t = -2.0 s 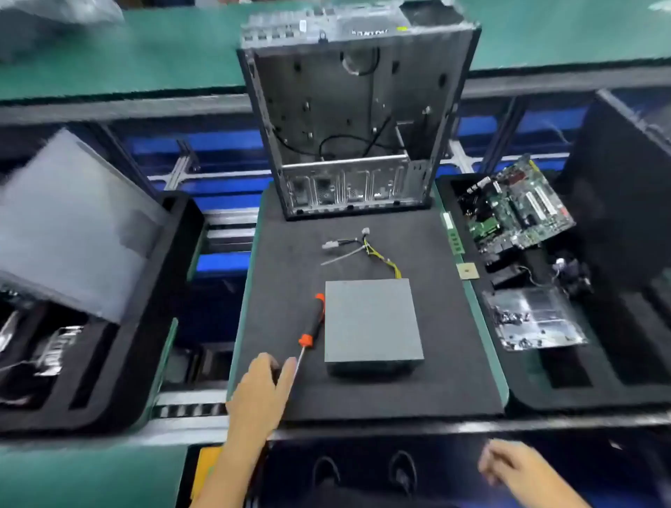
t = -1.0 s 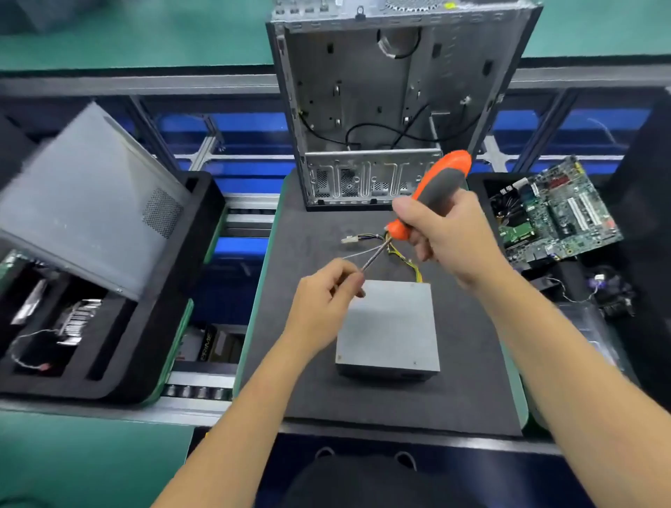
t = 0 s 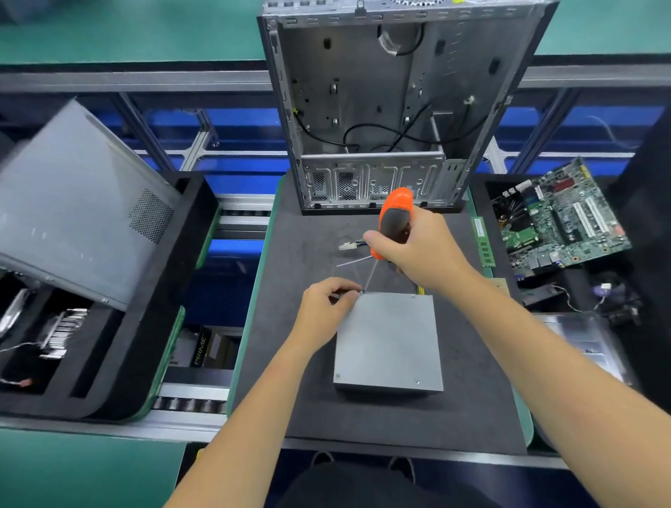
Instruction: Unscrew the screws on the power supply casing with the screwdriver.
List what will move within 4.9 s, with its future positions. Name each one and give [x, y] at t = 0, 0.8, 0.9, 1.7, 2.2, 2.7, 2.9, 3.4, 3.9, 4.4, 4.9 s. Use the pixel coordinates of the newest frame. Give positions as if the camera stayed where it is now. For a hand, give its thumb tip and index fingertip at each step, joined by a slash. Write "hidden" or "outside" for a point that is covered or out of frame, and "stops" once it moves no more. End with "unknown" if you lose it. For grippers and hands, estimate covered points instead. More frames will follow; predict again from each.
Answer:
orange and black screwdriver: [385, 239] [373, 240] [367, 239] [360, 238] [358, 250] [366, 247] stops
right hand: [368, 230]/[388, 238] [350, 244]/[377, 244] [345, 250]/[371, 245] [351, 251]/[358, 248] [326, 215]/[356, 209] [333, 200]/[369, 212] [362, 238]/[348, 226] [357, 238]/[347, 220] [370, 229]/[348, 230] [374, 239]/[347, 235] [370, 236]/[351, 232]

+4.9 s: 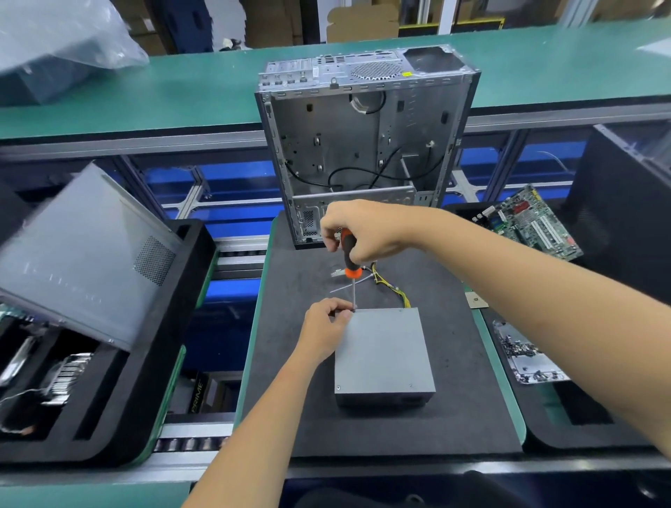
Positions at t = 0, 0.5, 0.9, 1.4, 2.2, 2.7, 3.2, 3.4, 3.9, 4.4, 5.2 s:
orange and black screwdriver: [352, 266] [354, 272] [359, 271] [363, 268] [358, 265] [359, 266] [364, 265] stops
right hand: [356, 252]/[340, 250] [332, 250]/[346, 242] [338, 244]/[351, 238] [344, 231]/[354, 232] [343, 239]/[350, 236] [359, 256]/[348, 240] [343, 233]/[358, 236] [351, 231]/[360, 236] [361, 232]/[365, 235] [357, 231]/[362, 234] [353, 229]/[361, 235]

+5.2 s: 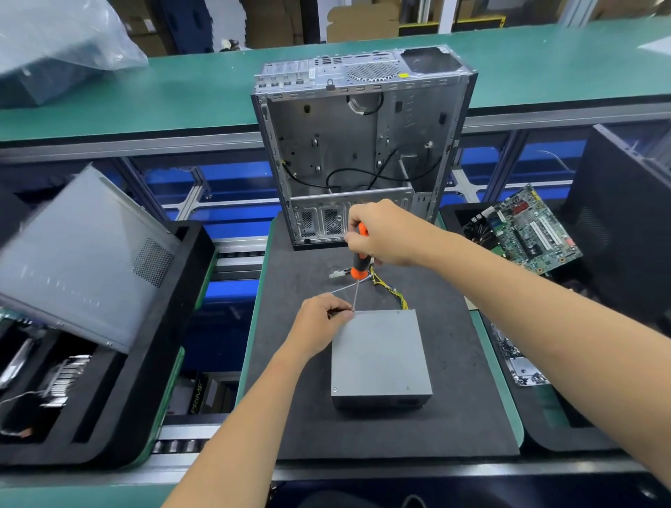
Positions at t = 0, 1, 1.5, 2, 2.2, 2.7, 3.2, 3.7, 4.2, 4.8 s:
right hand: [349, 232]/[357, 237] [335, 248]/[347, 245] [337, 241]/[366, 243] [338, 242]/[349, 242] [363, 257]/[349, 251] [346, 258]/[351, 249] [350, 254]/[350, 251] [360, 248]/[356, 243] [340, 247]/[353, 240] [355, 231]/[373, 235]

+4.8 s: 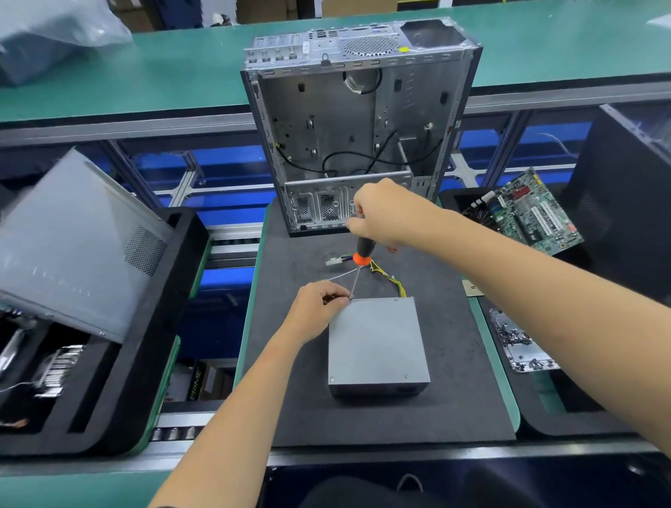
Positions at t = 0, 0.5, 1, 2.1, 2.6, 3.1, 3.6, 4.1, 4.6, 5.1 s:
orange and black screwdriver: [363, 253] [350, 262] [350, 262] [356, 271] [363, 268] [362, 266] [360, 261] [355, 260] [355, 262] [362, 259]
right hand: [353, 217]/[371, 221] [352, 247]/[348, 253] [357, 245]/[336, 240] [353, 260]/[357, 246] [358, 259]/[362, 245] [359, 256]/[362, 243] [356, 250]/[360, 241] [351, 244]/[357, 237] [350, 237]/[365, 233] [364, 257]/[360, 248]

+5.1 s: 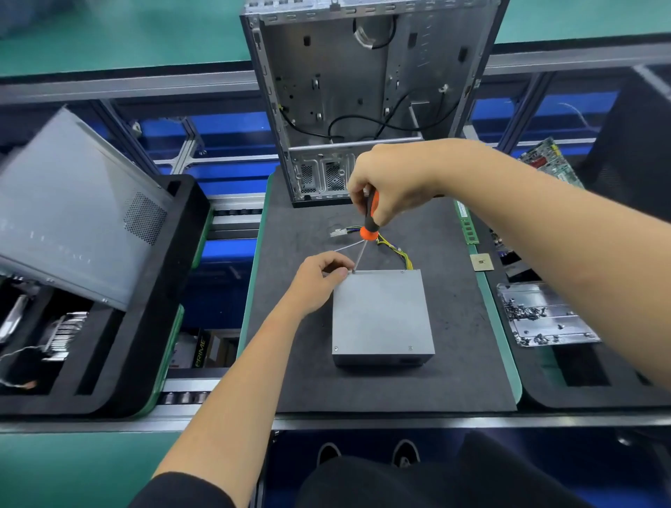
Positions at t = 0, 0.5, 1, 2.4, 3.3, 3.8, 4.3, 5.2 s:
orange and black screwdriver: [370, 227] [355, 230] [363, 222] hidden hidden hidden [362, 228] [362, 229]
right hand: [372, 225]/[369, 215] [352, 217]/[349, 210] [358, 198]/[369, 198] unknown

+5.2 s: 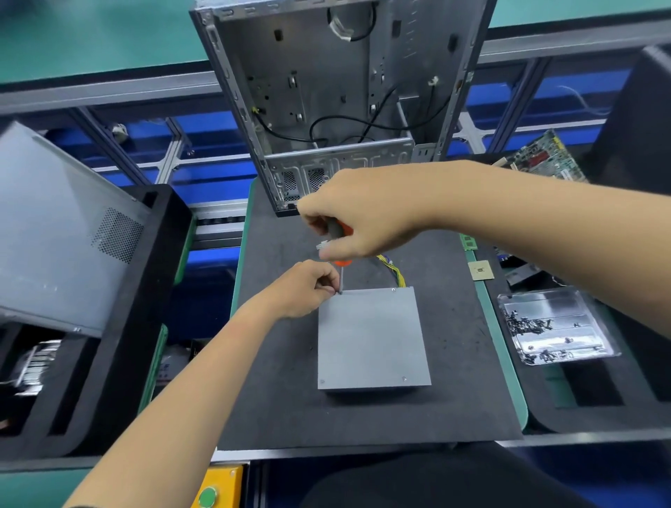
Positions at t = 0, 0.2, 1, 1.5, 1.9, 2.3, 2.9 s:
right hand: [324, 245]/[329, 230] [328, 239]/[323, 228] [339, 237]/[331, 228] [350, 243]/[330, 231] [348, 235]/[332, 226] [342, 251]/[330, 231] [339, 226]/[342, 215]

